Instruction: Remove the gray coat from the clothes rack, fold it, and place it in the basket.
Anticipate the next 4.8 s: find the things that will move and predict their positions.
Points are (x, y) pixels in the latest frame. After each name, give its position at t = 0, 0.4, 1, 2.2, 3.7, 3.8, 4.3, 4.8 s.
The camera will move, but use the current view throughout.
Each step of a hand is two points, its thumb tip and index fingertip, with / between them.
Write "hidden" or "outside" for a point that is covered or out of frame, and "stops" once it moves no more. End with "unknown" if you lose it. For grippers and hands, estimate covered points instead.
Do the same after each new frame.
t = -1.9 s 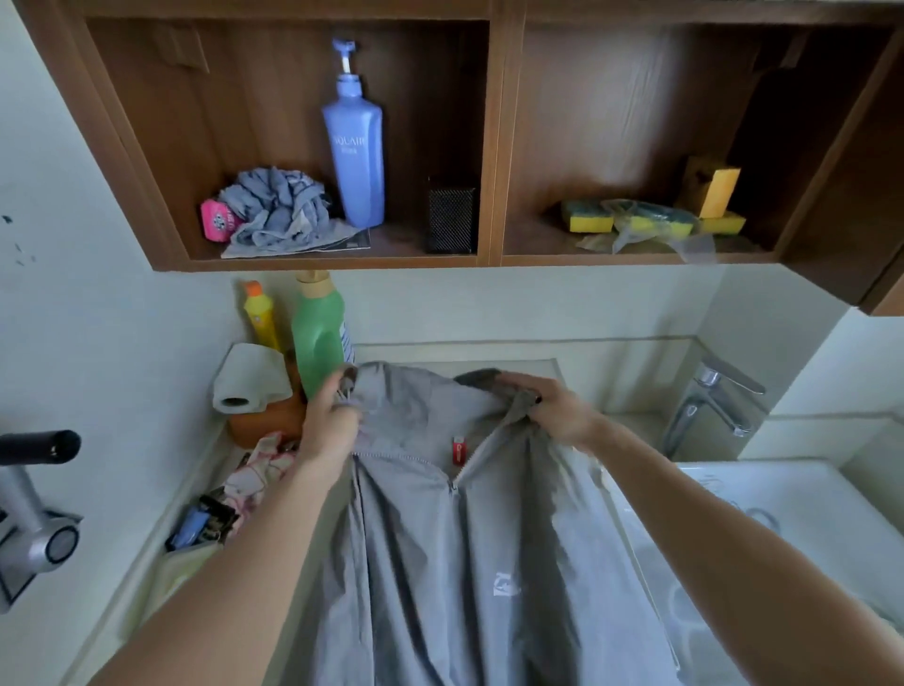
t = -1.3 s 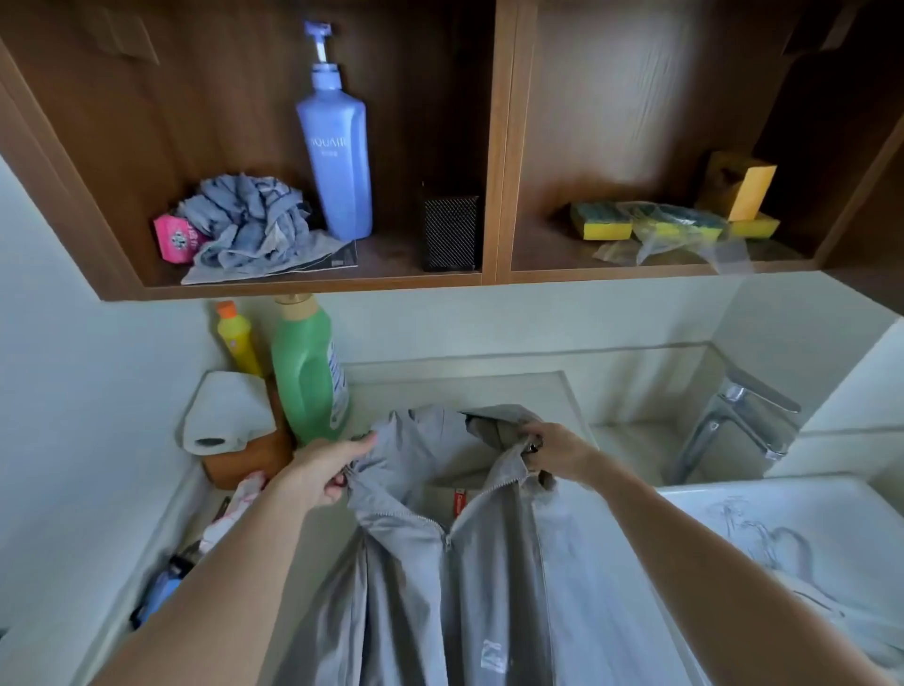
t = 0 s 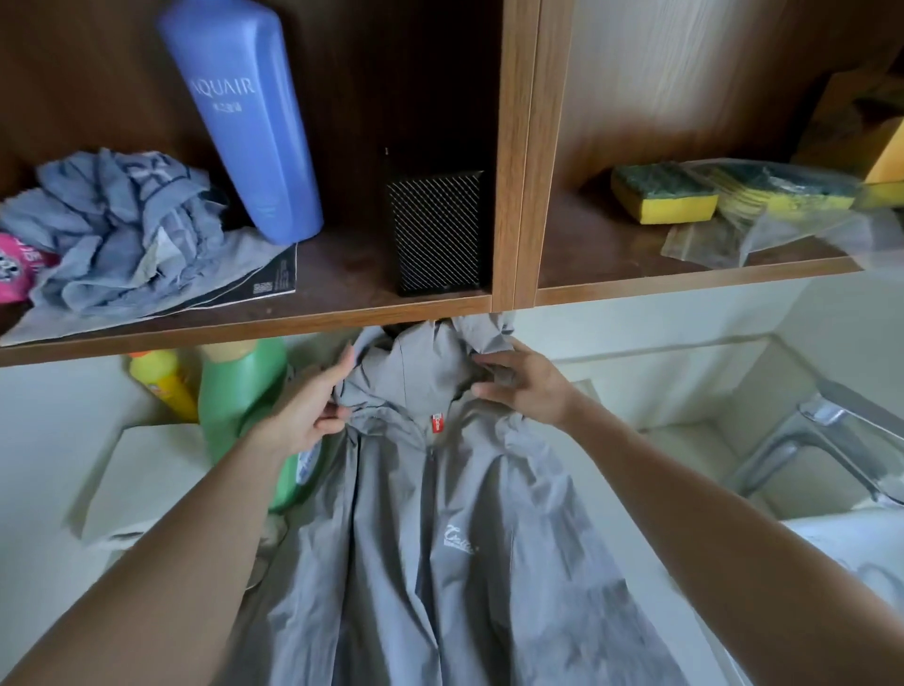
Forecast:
gray hooded coat: (438, 545) (436, 585) (463, 656) (458, 677) (450, 540) (445, 542) (476, 576) outside
left hand: (362, 356)/(359, 372) (341, 457)/(357, 421) (386, 447)/(377, 421) (365, 477)/(362, 450) (409, 421)/(370, 385) (416, 436)/(376, 391) (469, 504)/(461, 470) (610, 654)/(613, 624)
right hand: (476, 389)/(474, 361) (542, 358)/(530, 345) (490, 518)/(497, 548) (482, 473)/(475, 456) (493, 401)/(506, 365) (492, 411)/(506, 364) (574, 465)/(587, 440) (671, 534)/(672, 531)

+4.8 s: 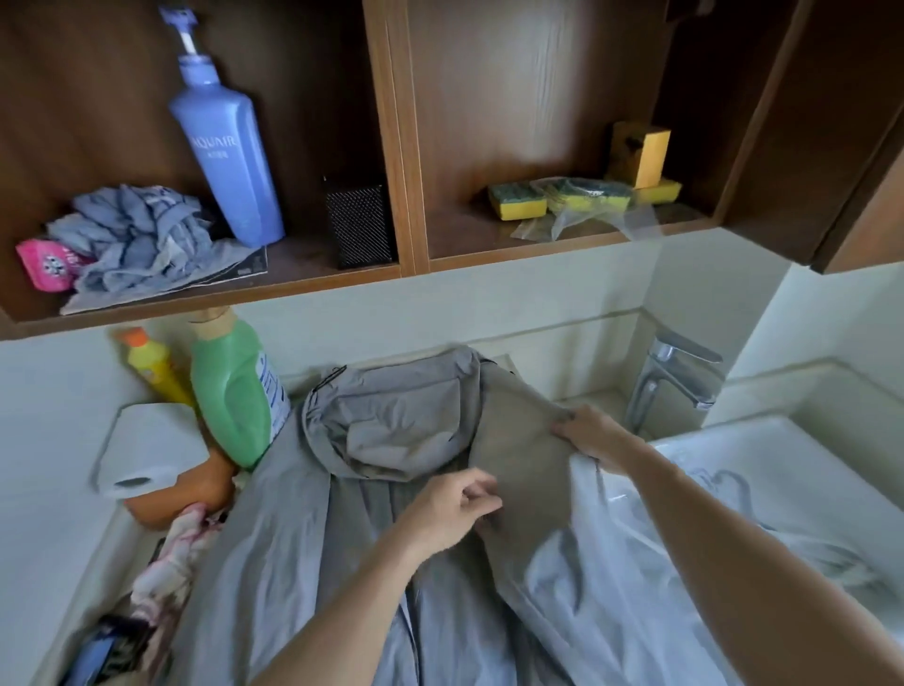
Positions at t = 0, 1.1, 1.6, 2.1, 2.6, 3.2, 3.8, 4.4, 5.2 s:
gray hooded coat: (452, 566) (416, 585) (398, 560) (398, 551) (419, 547) (396, 537) (393, 515) (411, 515) (366, 569)
left hand: (500, 500)/(504, 486) (542, 420)/(504, 388) (366, 404)/(386, 402) (287, 421)/(325, 473) (330, 508)/(337, 501) (320, 449)/(303, 478) (294, 456)/(283, 441) (376, 508)/(341, 456) (275, 640)/(258, 581)
right hand: (547, 430)/(551, 433) (491, 384)/(491, 384) (425, 475)/(421, 386) (493, 429)/(467, 397) (509, 447)/(487, 417) (479, 438)/(474, 409) (475, 380)/(481, 363) (485, 447)/(501, 420) (372, 563)/(379, 516)

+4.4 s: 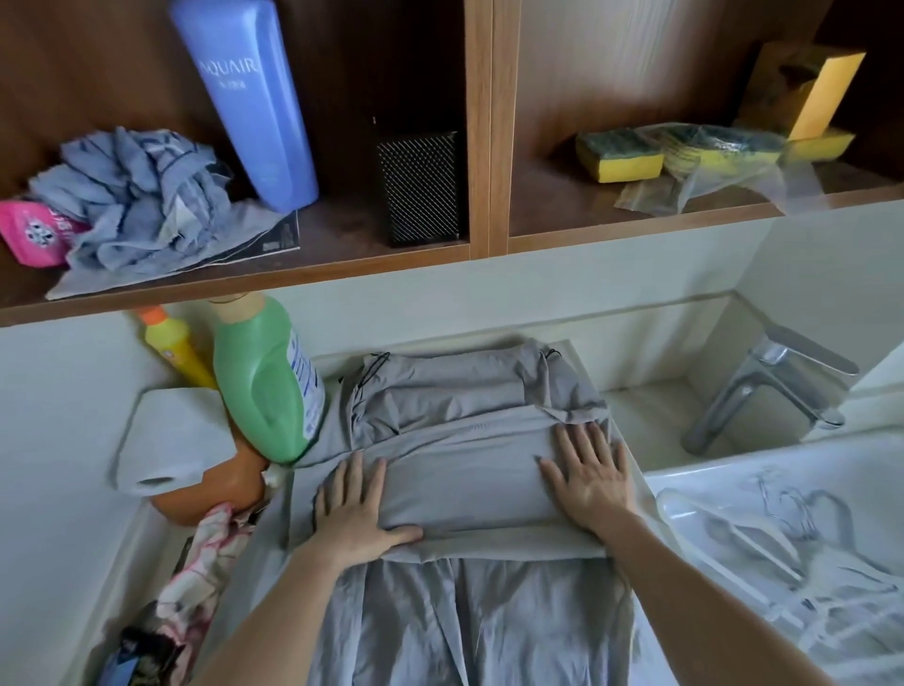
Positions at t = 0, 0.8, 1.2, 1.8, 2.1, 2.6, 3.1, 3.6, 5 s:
gray hooded coat: (459, 530) (412, 600) (448, 583) (417, 640) (445, 602) (489, 534) (479, 523) (470, 501) (466, 487)
left hand: (422, 524)/(380, 454) (310, 675)/(291, 605) (154, 549)/(180, 516) (65, 386)/(101, 353) (219, 361)/(227, 340) (415, 498)/(401, 475) (422, 536)/(392, 442) (430, 524)/(392, 435) (390, 393)/(365, 373)
right hand: (546, 456)/(563, 423) (422, 604)/(424, 532) (349, 635)/(348, 612) (190, 421)/(177, 426) (329, 312)/(304, 328) (626, 420)/(631, 415) (621, 462)/(634, 448) (498, 459)/(504, 428) (545, 378)/(540, 368)

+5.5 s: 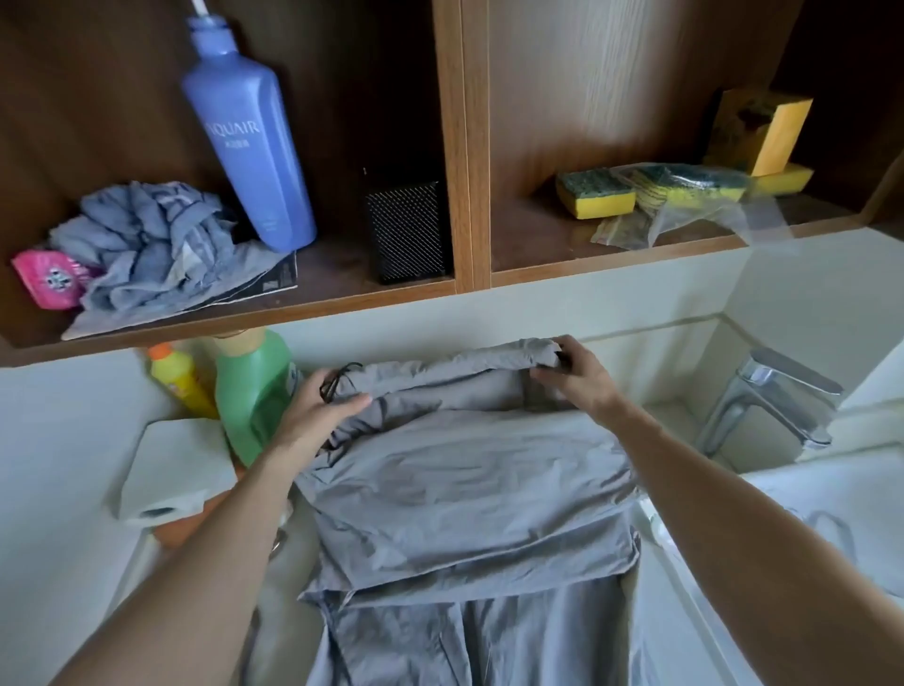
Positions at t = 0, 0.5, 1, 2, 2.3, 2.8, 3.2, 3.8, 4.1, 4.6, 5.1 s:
gray hooded coat: (473, 523) (477, 633) (485, 651) (479, 631) (482, 642) (459, 597) (455, 519) (444, 589) (451, 581) (451, 625) (463, 619)
left hand: (373, 391)/(351, 375) (363, 598)/(344, 564) (385, 542)/(364, 515) (376, 560)/(365, 479) (345, 576)/(341, 527) (314, 449)/(302, 429) (290, 456)/(295, 428) (321, 596)/(312, 566) (342, 569)/(306, 555) (311, 634)/(294, 566) (386, 594)/(349, 544)
right hand: (535, 371)/(542, 360) (599, 536)/(587, 511) (554, 510)/(553, 498) (553, 499)/(540, 437) (564, 516)/(568, 481) (585, 409)/(583, 403) (594, 386)/(582, 376) (548, 604)/(561, 604) (566, 538)/(593, 518) (580, 567)/(579, 519) (535, 557)/(548, 513)

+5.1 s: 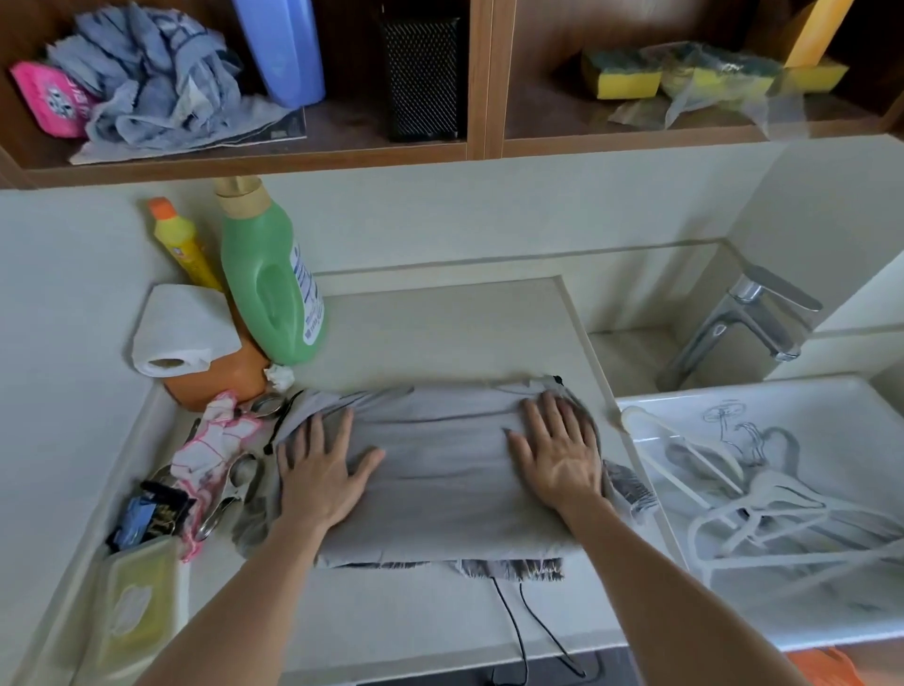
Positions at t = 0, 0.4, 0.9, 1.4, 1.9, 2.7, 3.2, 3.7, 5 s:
gray hooded coat: (445, 474) (437, 472) (429, 467) (425, 476) (423, 534) (433, 510) (457, 399) (419, 406) (496, 425)
left hand: (379, 447)/(347, 409) (376, 442)/(344, 408) (477, 515)/(472, 461) (475, 528)/(471, 476) (393, 498)/(347, 450) (407, 416)/(364, 344) (384, 379)/(394, 295) (393, 276)/(379, 223) (469, 481)/(478, 454)
right hand: (514, 429)/(530, 398) (515, 418)/(532, 393) (492, 551)/(520, 539) (570, 559)/(546, 517) (479, 493)/(516, 477) (494, 454)/(553, 404) (523, 390)/(548, 350) (514, 385)/(501, 313) (525, 487)/(520, 480)

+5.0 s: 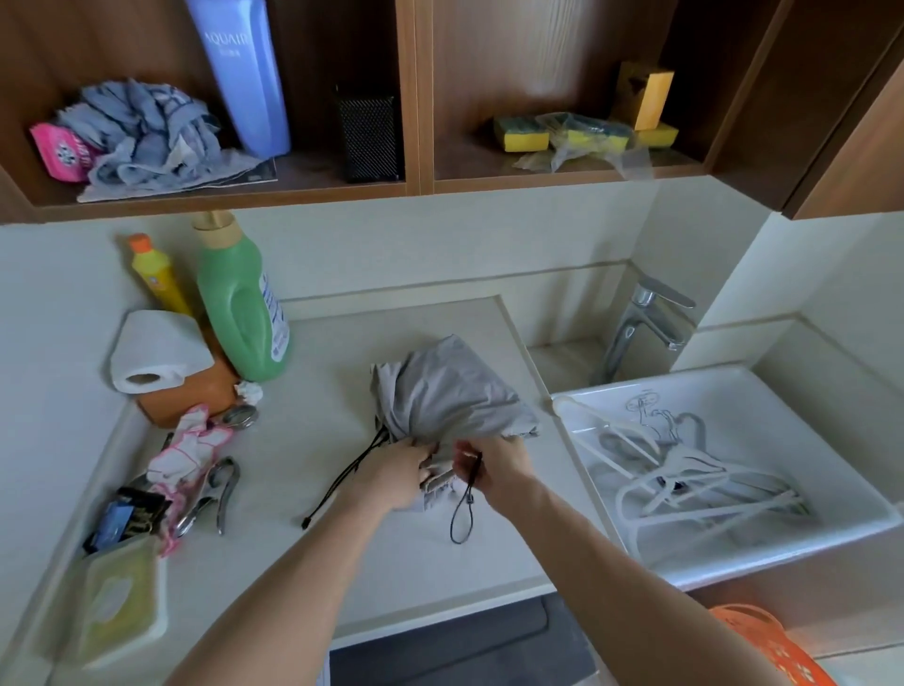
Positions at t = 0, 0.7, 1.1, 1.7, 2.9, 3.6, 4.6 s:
gray hooded coat: (445, 410) (447, 447) (445, 446) (447, 446) (458, 444) (502, 483) outside
left hand: (426, 463)/(433, 442) (363, 469)/(383, 447) (331, 495)/(334, 489) (338, 494)/(332, 491) (415, 417)/(407, 424) (481, 486)/(472, 490) outside
right hand: (471, 456)/(465, 448) (460, 421)/(451, 404) (463, 402)/(465, 416) (476, 431)/(474, 422) (500, 409)/(517, 392) (544, 485)/(560, 474) outside

